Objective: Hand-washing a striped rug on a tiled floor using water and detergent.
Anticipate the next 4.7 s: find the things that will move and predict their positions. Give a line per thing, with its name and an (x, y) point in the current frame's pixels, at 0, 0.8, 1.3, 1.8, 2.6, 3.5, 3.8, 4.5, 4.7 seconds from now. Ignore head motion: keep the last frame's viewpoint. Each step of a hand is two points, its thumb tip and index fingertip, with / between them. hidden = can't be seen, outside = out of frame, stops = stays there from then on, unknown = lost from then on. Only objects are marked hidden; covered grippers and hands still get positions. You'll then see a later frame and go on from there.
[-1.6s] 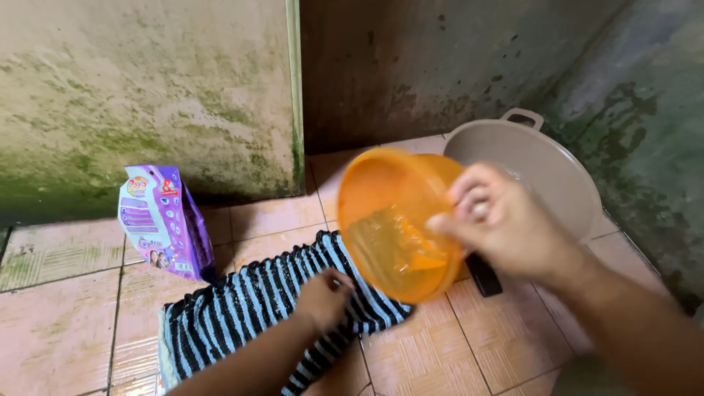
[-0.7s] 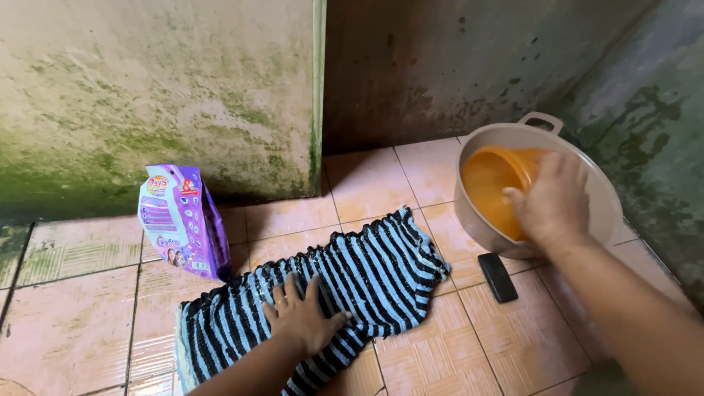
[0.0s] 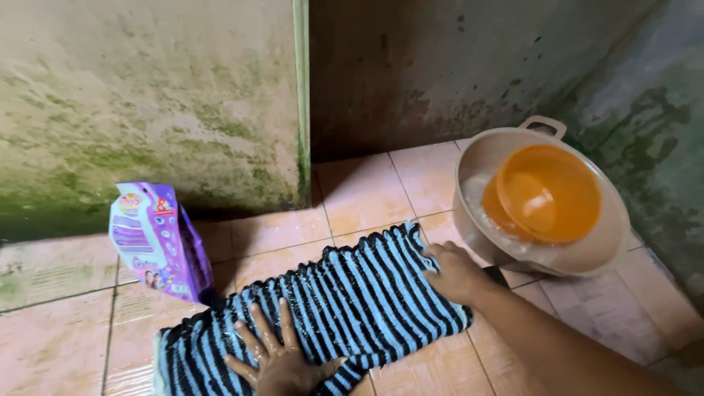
blue and black striped rug: (313, 317) (324, 299) (320, 305) (316, 310) (313, 321) (308, 322) (307, 327) (306, 323) (308, 317)
right hand: (426, 274)/(428, 255) (400, 256)/(411, 238) unknown

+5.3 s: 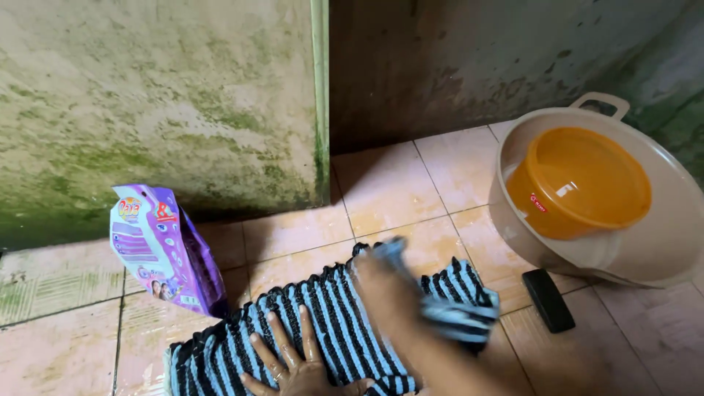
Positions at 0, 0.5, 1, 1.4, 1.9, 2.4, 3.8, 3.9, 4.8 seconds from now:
blue and black striped rug: (330, 330) (333, 324) (330, 322) (330, 324) (326, 327) (323, 331) (341, 322) (341, 321) (321, 328)
left hand: (371, 387)/(299, 307) (372, 382)/(294, 307) (364, 387)/(297, 306) (373, 384)/(296, 306) (366, 383)/(296, 305) (339, 352)/(305, 295) (371, 388)/(294, 309) (372, 386)/(294, 309) (331, 358)/(309, 345)
right hand: (367, 271)/(362, 267) (408, 259)/(393, 247) (335, 340)/(326, 320) (400, 234)/(402, 239) (384, 266)/(378, 259) (305, 352)/(308, 334) (433, 246)/(451, 214) (444, 260)/(465, 218) (484, 279)/(465, 245)

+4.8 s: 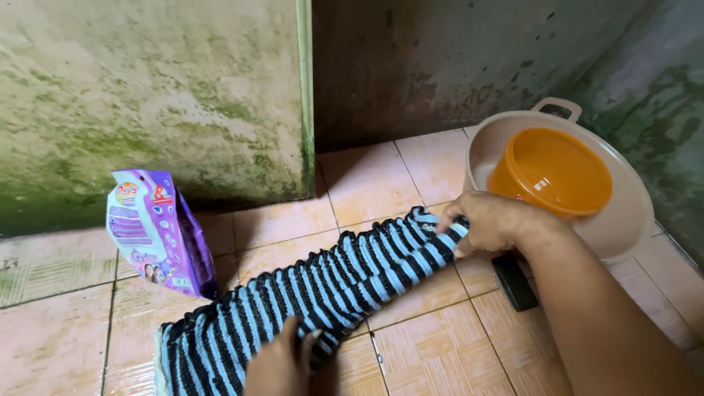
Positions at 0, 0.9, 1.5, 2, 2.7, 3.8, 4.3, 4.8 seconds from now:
blue and black striped rug: (308, 303) (330, 317) (326, 317) (322, 318) (323, 310) (326, 308) (323, 309) (301, 318)
left hand: (317, 333)/(297, 324) (324, 330)/(290, 289) (319, 333)/(286, 294) (320, 335)/(293, 296) stops
right hand: (452, 254)/(436, 226) (399, 240)/(412, 207) (363, 259)/(357, 238) (358, 240)/(358, 227) (367, 215)/(367, 229) (328, 232)/(340, 245) (364, 268)/(389, 253) (313, 326)/(313, 306)

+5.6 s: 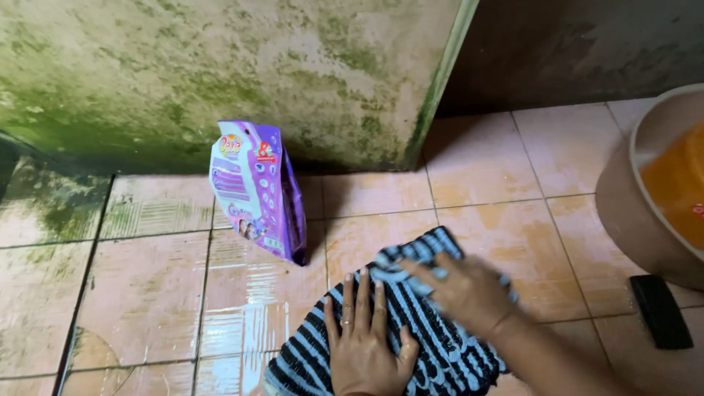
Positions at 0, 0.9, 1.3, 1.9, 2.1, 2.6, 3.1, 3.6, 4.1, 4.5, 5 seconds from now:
blue and black striped rug: (391, 321) (412, 309) (399, 314) (434, 299) stops
right hand: (441, 278)/(401, 258) (483, 245)/(463, 214) (407, 329)/(388, 288) (516, 240)/(555, 198) (459, 273)/(484, 227) (459, 274)/(486, 232) stops

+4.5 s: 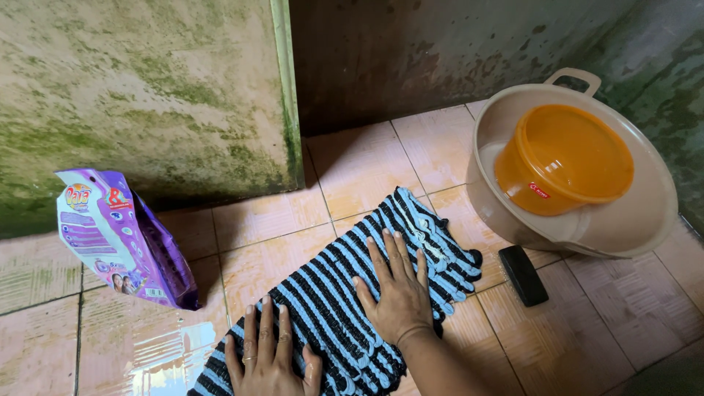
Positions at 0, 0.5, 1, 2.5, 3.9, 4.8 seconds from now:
left hand: (305, 350)/(281, 309) (305, 350)/(281, 309) (306, 352)/(282, 309) (303, 350)/(267, 300) (304, 349)/(289, 303) (304, 350)/(288, 303)

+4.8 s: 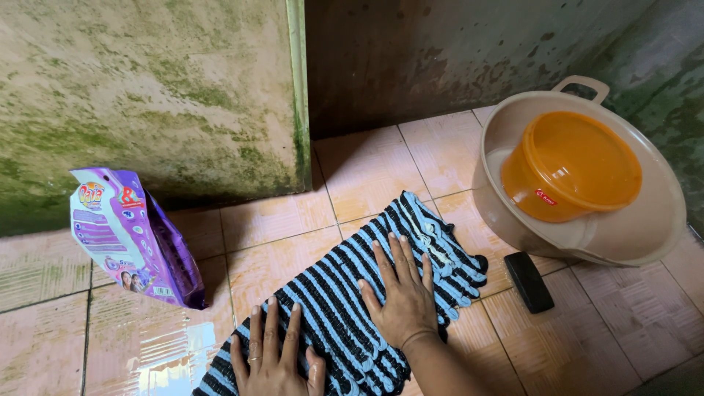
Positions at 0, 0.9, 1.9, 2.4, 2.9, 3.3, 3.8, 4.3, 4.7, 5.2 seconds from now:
blue and black striped rug: (341, 308) (341, 308) (327, 302) (357, 315) (342, 324) (372, 213) (325, 308) (324, 297) (351, 306) (324, 327)
left hand: (308, 353)/(293, 305) (312, 345)/(269, 299) (196, 367)/(196, 350) (274, 391)/(286, 344) (236, 344)/(190, 248) (236, 374)/(227, 254) (318, 346)/(282, 279) (314, 328)/(267, 290) (311, 358)/(307, 327) (305, 349)/(292, 326)
right hand: (362, 281)/(376, 239) (365, 280)/(379, 239) (383, 356)/(354, 304) outside/(288, 277) (319, 304)/(286, 280) (610, 1)/(494, 1) (429, 236)/(431, 223) (376, 241)/(388, 194) (427, 234)/(438, 203) (307, 358)/(309, 323)

